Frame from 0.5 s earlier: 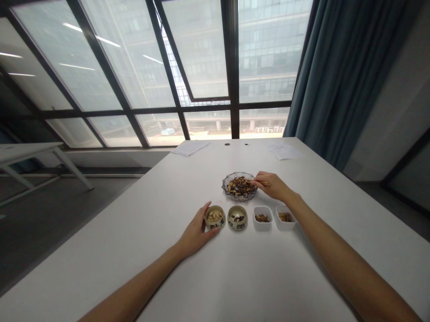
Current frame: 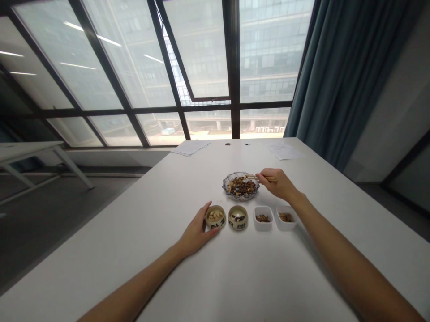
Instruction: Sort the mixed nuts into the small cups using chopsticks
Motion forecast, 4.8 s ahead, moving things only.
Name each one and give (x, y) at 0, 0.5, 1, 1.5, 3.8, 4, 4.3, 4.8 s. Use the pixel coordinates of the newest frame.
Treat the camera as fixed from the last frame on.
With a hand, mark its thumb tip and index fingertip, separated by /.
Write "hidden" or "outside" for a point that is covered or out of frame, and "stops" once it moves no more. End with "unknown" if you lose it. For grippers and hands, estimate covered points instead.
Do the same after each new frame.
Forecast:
pair of wooden chopsticks: (263, 178) (272, 180) hidden hidden (326, 180) (323, 184) (320, 187) (314, 194)
light brown nut: (247, 176) (234, 172) hidden hidden hidden hidden hidden hidden

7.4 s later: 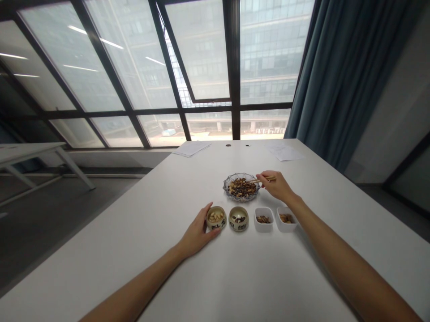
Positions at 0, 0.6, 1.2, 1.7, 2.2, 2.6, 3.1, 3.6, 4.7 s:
pair of wooden chopsticks: (263, 181) (261, 182) (268, 176) (285, 207) (281, 183) (263, 181) (248, 187) (246, 189) (241, 208)
right hand: (258, 175)/(261, 185) (256, 179)/(260, 187) (266, 167)/(270, 182) (267, 201)/(288, 220) (271, 176)/(275, 191) (255, 175)/(256, 184) (244, 184)/(245, 192) (242, 186)/(248, 197) (233, 204)/(234, 217)

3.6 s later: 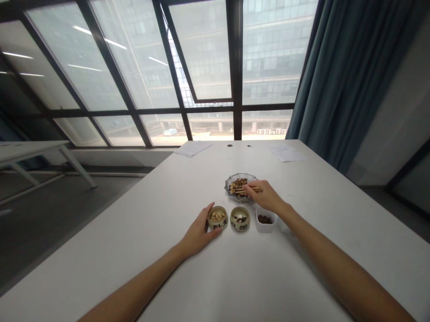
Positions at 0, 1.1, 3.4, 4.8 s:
pair of wooden chopsticks: (248, 190) (243, 208) (262, 185) (321, 187)
right hand: (243, 186)/(250, 198) (235, 205)/(236, 217) (257, 177)/(260, 189) (301, 182)/(302, 191)

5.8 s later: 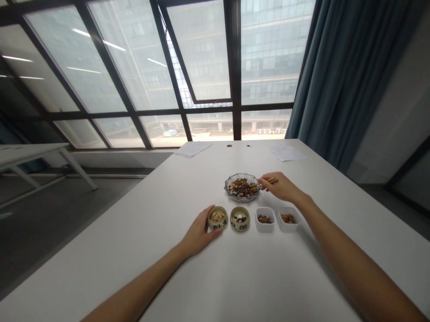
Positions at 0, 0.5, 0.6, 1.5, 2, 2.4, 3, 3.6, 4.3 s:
pair of wooden chopsticks: (263, 182) (263, 184) (263, 184) (293, 197) (296, 191) (297, 192) (293, 199) (262, 184) (246, 189)

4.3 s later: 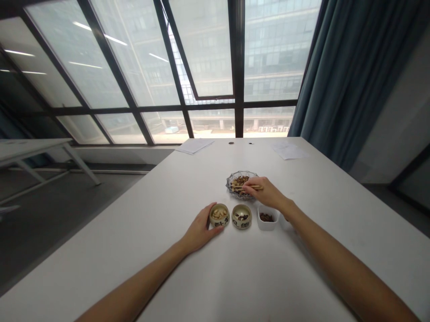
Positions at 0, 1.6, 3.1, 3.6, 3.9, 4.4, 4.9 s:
pair of wooden chopsticks: (248, 187) (254, 197) (251, 183) (248, 201) (246, 202) (268, 173) (259, 181)
right hand: (243, 187)/(243, 192) (247, 198)/(245, 205) (248, 180)/(251, 191) (242, 198)/(244, 211) (240, 200)/(242, 212) (263, 167)/(259, 174) (255, 175)/(256, 185)

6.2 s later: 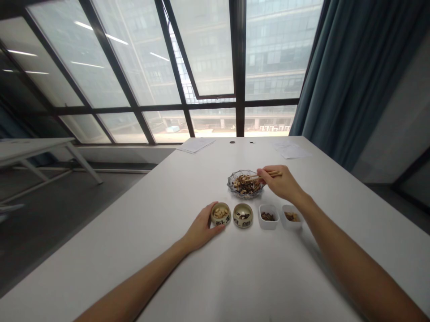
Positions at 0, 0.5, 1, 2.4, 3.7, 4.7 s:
pair of wooden chopsticks: (264, 176) hidden hidden (252, 180) (309, 175) (305, 175)

